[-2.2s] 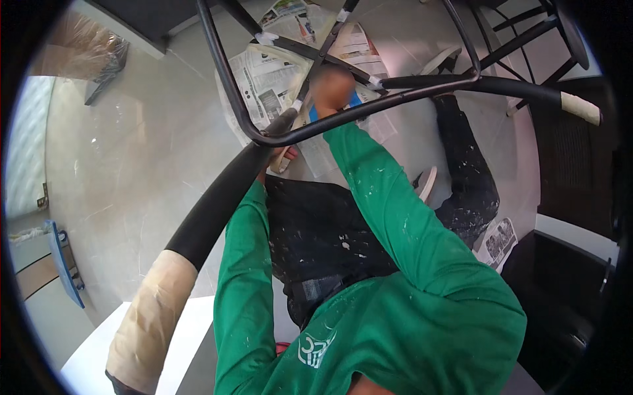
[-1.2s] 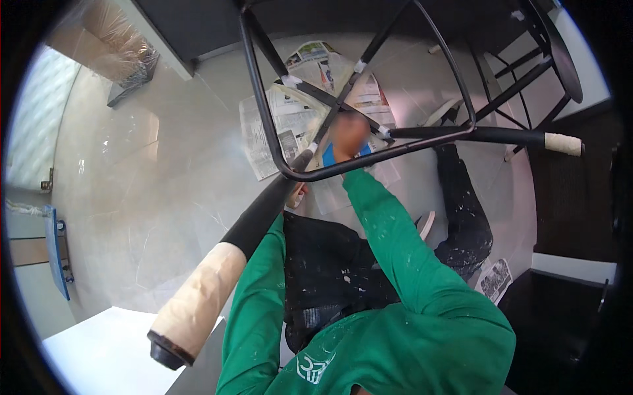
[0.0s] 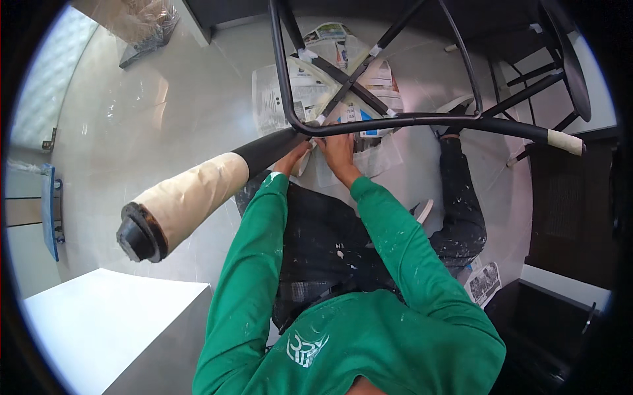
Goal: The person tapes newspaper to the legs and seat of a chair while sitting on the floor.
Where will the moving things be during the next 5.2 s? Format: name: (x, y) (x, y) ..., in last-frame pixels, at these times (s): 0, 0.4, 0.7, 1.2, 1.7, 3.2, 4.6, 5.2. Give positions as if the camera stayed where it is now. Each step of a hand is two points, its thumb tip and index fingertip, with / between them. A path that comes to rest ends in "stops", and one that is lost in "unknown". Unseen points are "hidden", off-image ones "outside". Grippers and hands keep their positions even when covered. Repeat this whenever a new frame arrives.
roll of masking tape: (302, 163) (299, 164) (296, 165) (284, 175) (328, 181) (391, 186) (388, 192) (389, 192)
left hand: (309, 144)/(306, 139) (304, 142)/(306, 141) (301, 141)/(300, 141) (276, 154)/(276, 157) (320, 157)/(301, 153) (301, 138)/(296, 139) (326, 139)/(312, 134) (370, 127)/(352, 103)
right hand: (318, 139)/(322, 130) (308, 147)/(302, 143) (303, 143)/(304, 141) (284, 144)/(285, 143) (308, 145)/(300, 137) (395, 184)/(399, 178) (390, 189)/(395, 184) (392, 187)/(394, 185)

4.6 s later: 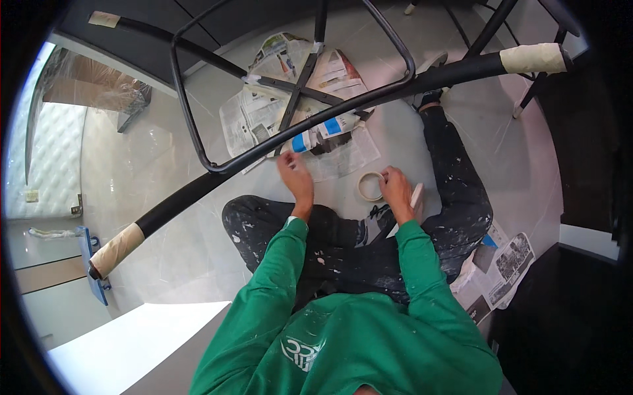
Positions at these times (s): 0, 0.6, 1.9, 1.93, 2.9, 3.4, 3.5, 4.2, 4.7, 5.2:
black bar stool with taped newspaper: (298, 90) (298, 90) (286, 93) (283, 93) (162, 30) outside outside outside outside outside
newspaper sheet with a blue-striped chart: (334, 153) (334, 153) (300, 171) (300, 174) (77, 167) (237, 78) (260, 78) (263, 73) (275, 97) (277, 82)
left hand: (296, 151)/(283, 150) (338, 125)/(316, 107) (217, 117)/(222, 132) (212, 115)/(218, 130) outside (428, 7)/outside (414, 7)/outside (385, 41)/(379, 22) (387, 89)/(384, 74) (391, 152)/(403, 136)
right hand: (380, 180)/(384, 175) (380, 179)/(383, 176) (397, 76)/(401, 75) (396, 78)/(400, 76) (268, 120)/(249, 124) (256, 137)/(235, 144) (260, 142)/(241, 148) (286, 152)/(273, 154) (291, 161)/(282, 159) (297, 166)/(291, 161)

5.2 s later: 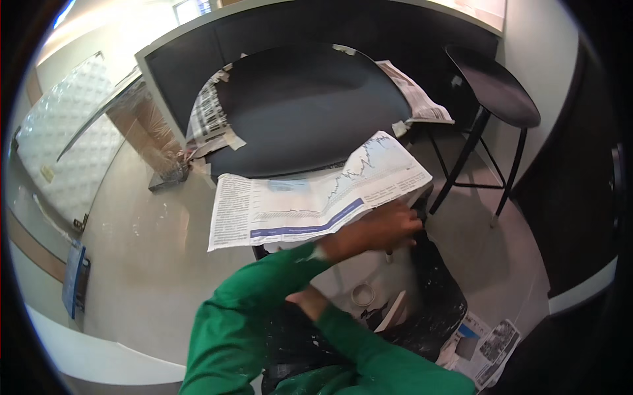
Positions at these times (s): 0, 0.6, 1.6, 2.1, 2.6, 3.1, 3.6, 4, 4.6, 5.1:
black bar stool with taped newspaper: (309, 120) (304, 139) stops
roll of masking tape: (363, 294) (363, 294) (363, 294) (363, 294) (363, 294) (352, 284) (334, 290) (341, 298) (336, 301) (338, 304)
newspaper sheet with a blue-striped chart: (316, 199) (301, 185) (304, 123) (302, 121) (279, 132) stops
left hand: (399, 238)/(407, 227) (225, 185)/(221, 172) (296, 180)/(289, 131) (306, 170)/(307, 130) (314, 196)/(318, 156) (331, 286)/(325, 274) (330, 282)/(336, 277) (325, 290)/(331, 283) (329, 293)/(330, 289) (324, 294)/(324, 294)
right hand: (326, 260)/(320, 257) (392, 155)/(391, 139) (356, 107)/(370, 104) (347, 158)/(332, 126) (344, 268)/(345, 259) (354, 297)/(356, 290) (343, 313)/(343, 303) (354, 303)/(347, 297) (338, 310)/(342, 293) (340, 309)/(342, 292)

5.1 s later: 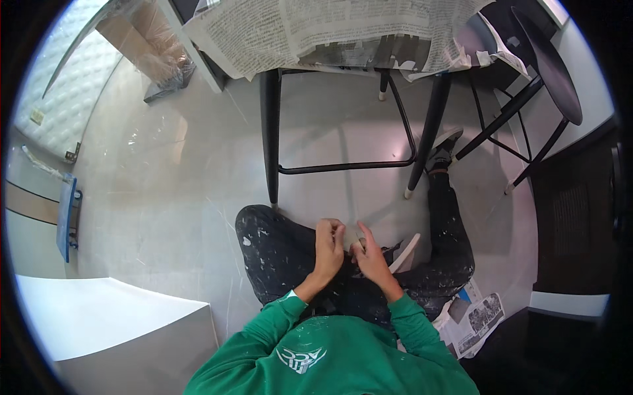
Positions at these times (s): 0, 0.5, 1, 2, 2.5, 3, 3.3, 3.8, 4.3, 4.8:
roll of masking tape: (351, 240) (358, 239) (368, 225) stops
newspaper sheet with a blue-striped chart: (331, 30) (331, 30) (331, 30) (331, 30) (337, 11) (336, 15) stops
small piece of masking tape: hidden hidden (331, 215) (466, 166) (489, 56) (455, 2) (435, 7) outside outside outside
left hand: (339, 226)/(338, 227) (354, 226)/(339, 218) (328, 214)/(321, 212) (387, 152)/(420, 120) (432, 76)/(438, 40) (446, 46)/(431, 19) (441, 38)/(415, 15) (430, 29)/(402, 9) (432, 29)/outside (421, 18)/(417, 10)
right hand: (352, 246)/(357, 226) (357, 233)/(358, 231) (360, 221)/(366, 209) (461, 157)/(464, 154) (473, 52)/(475, 53) (444, 0)/(459, 7) (429, 7)/(445, 9) (419, 1)/(437, 5) outside outside

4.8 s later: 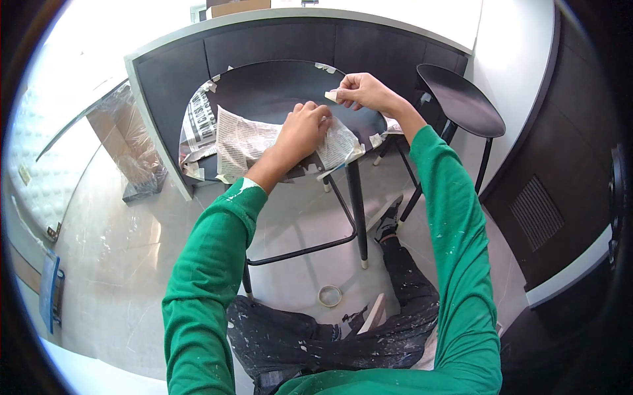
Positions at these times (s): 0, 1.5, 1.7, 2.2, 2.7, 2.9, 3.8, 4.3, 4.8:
roll of masking tape: (329, 296) (329, 296) (329, 296) (329, 296) (327, 288) (330, 289) (324, 302) (329, 308) (347, 297)
newspaper sheet with a blue-striped chart: (267, 140) (263, 129) (265, 132) (277, 149) stops
small piece of masking tape: (331, 95) (332, 114) stops
small piece of masking tape: hidden hidden hidden hidden hidden hidden hidden (314, 296) (302, 289)
left hand: (331, 124)/(328, 117) (325, 129)/(324, 128) (329, 128)/(328, 125) (348, 92)/(344, 77) (313, 291)/(295, 269) (326, 298)/(308, 272) (311, 292)/(313, 290) (322, 297)/(312, 292) (295, 286)/(293, 285)
right hand: (332, 94)/(342, 96) (331, 115)/(338, 98) (336, 106)/(341, 94) (332, 291)/(330, 283) (332, 301)/(331, 296) (336, 304)/(333, 300) (327, 314)/(324, 298) (324, 300)/(326, 299) (331, 303)/(331, 294)

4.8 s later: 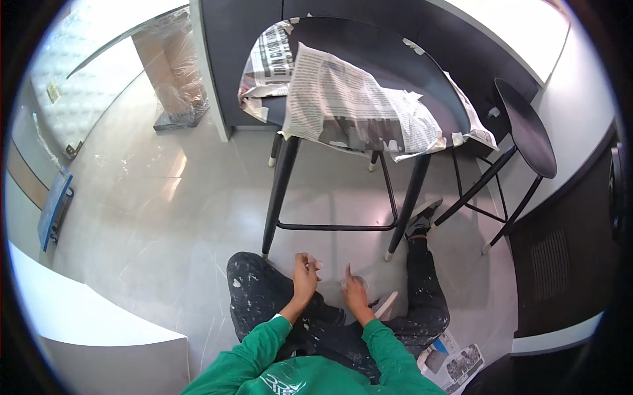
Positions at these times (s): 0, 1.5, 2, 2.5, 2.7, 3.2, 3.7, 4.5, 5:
roll of masking tape: (357, 284) (349, 295) (349, 295) (349, 295) (349, 295) (349, 295) (352, 281) (349, 263) (346, 278)
small piece of masking tape: (318, 265) (327, 81) (295, 77) (299, 74) (292, 78) stops
left hand: (311, 259)/(309, 257) (331, 140)/(309, 97) (336, 139)/(310, 95) (338, 140)/(307, 94) (331, 142)/(300, 88) (343, 101)/(288, 94) (352, 270)/(354, 244) (336, 255)/(335, 252) (338, 263)/(330, 257)
right hand: (340, 286)/(343, 276) (329, 75)/(336, 77) (297, 76)/(311, 73) (298, 79)/(309, 74) (298, 76)/(310, 64) (367, 202)/(368, 199) (346, 290)/(347, 283) (349, 280)/(353, 262) (342, 268)/(344, 264)

